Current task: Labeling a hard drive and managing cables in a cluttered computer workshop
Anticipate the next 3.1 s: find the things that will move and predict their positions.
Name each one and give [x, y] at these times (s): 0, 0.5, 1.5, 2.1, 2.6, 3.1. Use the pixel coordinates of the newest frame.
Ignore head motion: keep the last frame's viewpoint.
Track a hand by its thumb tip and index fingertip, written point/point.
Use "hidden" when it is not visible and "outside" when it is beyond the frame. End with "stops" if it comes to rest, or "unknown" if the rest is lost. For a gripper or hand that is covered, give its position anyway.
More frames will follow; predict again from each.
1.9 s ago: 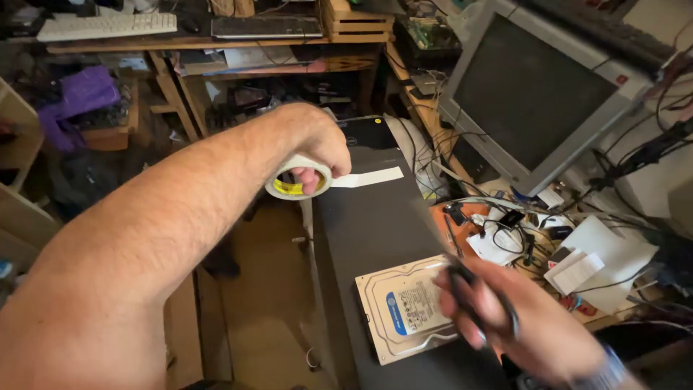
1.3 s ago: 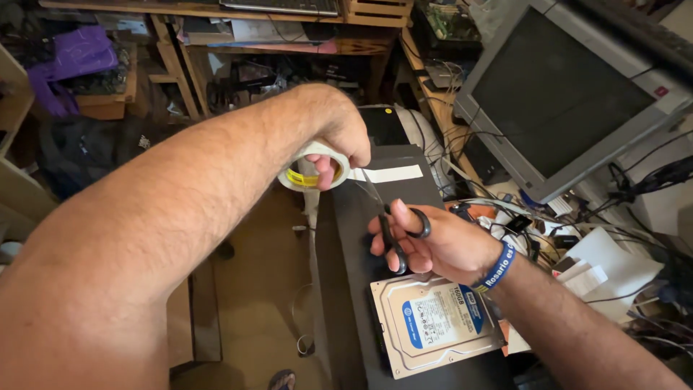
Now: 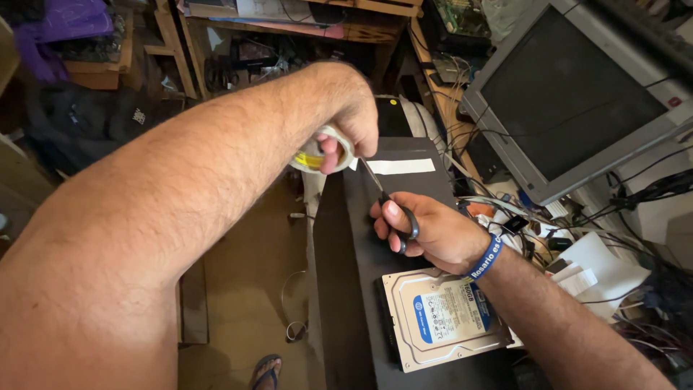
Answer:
roll of masking tape: [322, 151] [243, 210] [289, 304] [300, 279] [249, 308] [218, 321]
black-handled scissors: [386, 199] [433, 195] [497, 207] [405, 193] [340, 175] [340, 175]
left hand: [357, 156]/[329, 160] [277, 199]/[288, 208] [290, 297]/[297, 283] [308, 291]/[306, 253] [280, 325]/[266, 286] [257, 357]/[232, 322]
right hand: [384, 208]/[375, 218] [414, 218]/[418, 183] [487, 246]/[498, 205] [423, 231]/[420, 211] [291, 301]/[295, 304] [273, 326]/[282, 330]

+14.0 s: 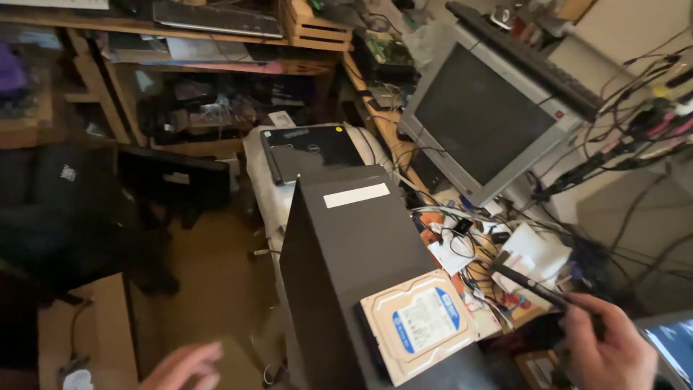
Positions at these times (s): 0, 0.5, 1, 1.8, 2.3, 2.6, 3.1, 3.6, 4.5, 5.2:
black marker pen: [538, 289] [546, 324] outside [428, 262] [425, 265] [425, 265] [431, 268] [442, 263] [438, 264] [442, 258]
black marker cap: [500, 266] [414, 256] [298, 242] [321, 229] [321, 231] [321, 232] [321, 231] [318, 232] stops
left hand: [212, 380]/[221, 345] outside [289, 253]/[307, 254] [309, 230]/[332, 238] [309, 230]/[333, 240] [309, 231]/[332, 240] [309, 231]/[332, 242] [307, 231]/[329, 241] [302, 229]/[328, 239] [302, 227]/[329, 237]

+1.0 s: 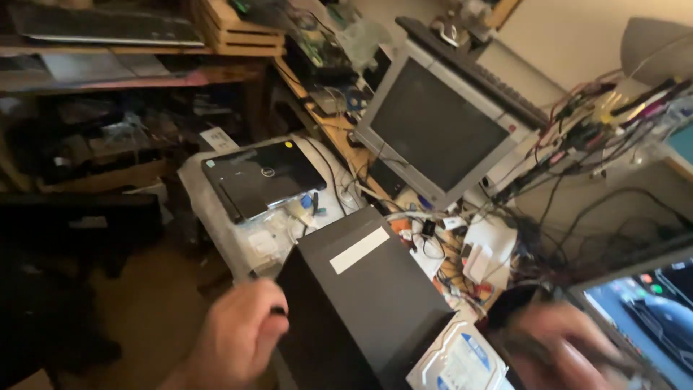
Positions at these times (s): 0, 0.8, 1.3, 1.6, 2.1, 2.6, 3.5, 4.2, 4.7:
black marker pen: [552, 360] [395, 278] [393, 282] [392, 282] [398, 282] [404, 275] [401, 276] [402, 270] [407, 269]
black marker cap: [278, 311] [293, 284] [292, 286] [293, 287] [292, 287] [289, 288] stops
left hand: [281, 330]/[286, 318] [286, 292]/[303, 288] [285, 292]/[304, 289] [286, 293]/[303, 290] [286, 293]/[304, 292] [283, 293]/[299, 292] stops
right hand: [530, 333]/[501, 319] [366, 275]/[371, 279] [363, 278]/[369, 281] [364, 279]/[369, 280] [369, 278]/[375, 281] [377, 270]/[381, 274] [375, 271]/[379, 275] [375, 265]/[378, 268] [380, 264]/[382, 269]

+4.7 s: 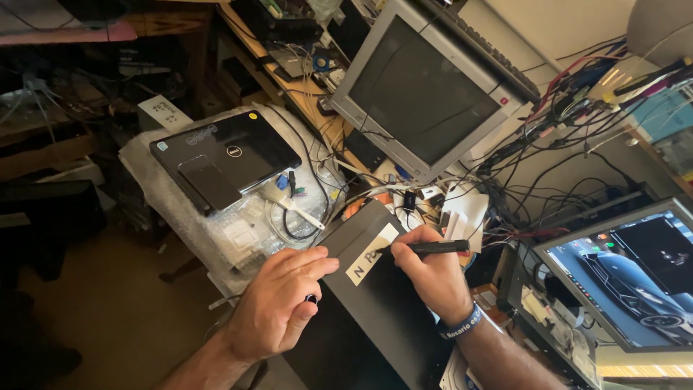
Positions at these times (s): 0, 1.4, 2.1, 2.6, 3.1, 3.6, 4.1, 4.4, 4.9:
black marker pen: [424, 248] [427, 240] [432, 239] [482, 236] [566, 348] [526, 355] [489, 333] [484, 332] [490, 329]
black marker cap: [311, 299] [313, 298] [313, 299] [320, 285] [327, 349] hidden hidden hidden hidden
left hand: [309, 311]/[323, 294] [311, 310]/[320, 297] [313, 309]/[322, 296] [326, 295]/[327, 283] [331, 354]/[342, 338] [430, 372]/[413, 322] [441, 374]/[425, 344] stops
right hand: [395, 246]/[397, 250] [400, 237]/[401, 241] [406, 234]/[407, 238] [453, 227]/[450, 233] [537, 343]/[523, 327] [505, 351]/[498, 336] [459, 330]/[458, 325] stops

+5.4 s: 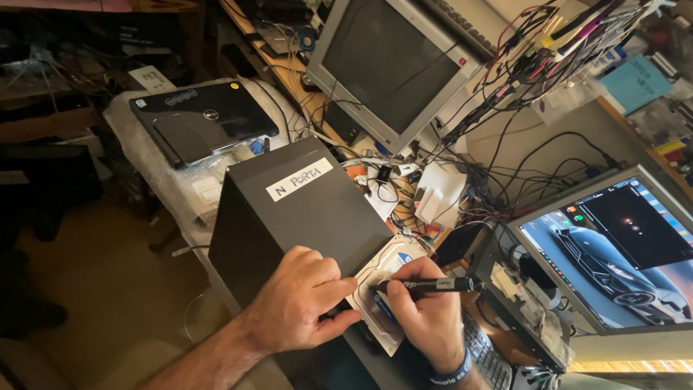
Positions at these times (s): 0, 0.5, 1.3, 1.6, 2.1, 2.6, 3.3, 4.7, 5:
black marker pen: [426, 285] [422, 289] [425, 288] [430, 283] [427, 282] [426, 282] [427, 275] [432, 270] [434, 271]
right hand: [395, 283]/[398, 282] [391, 286]/[394, 282] [399, 286]/[401, 286] [407, 279]/[408, 280] [400, 279]/[403, 277] [400, 277]/[401, 276] [402, 270]/[404, 270] [410, 264]/[410, 266] [411, 266]/[411, 268]

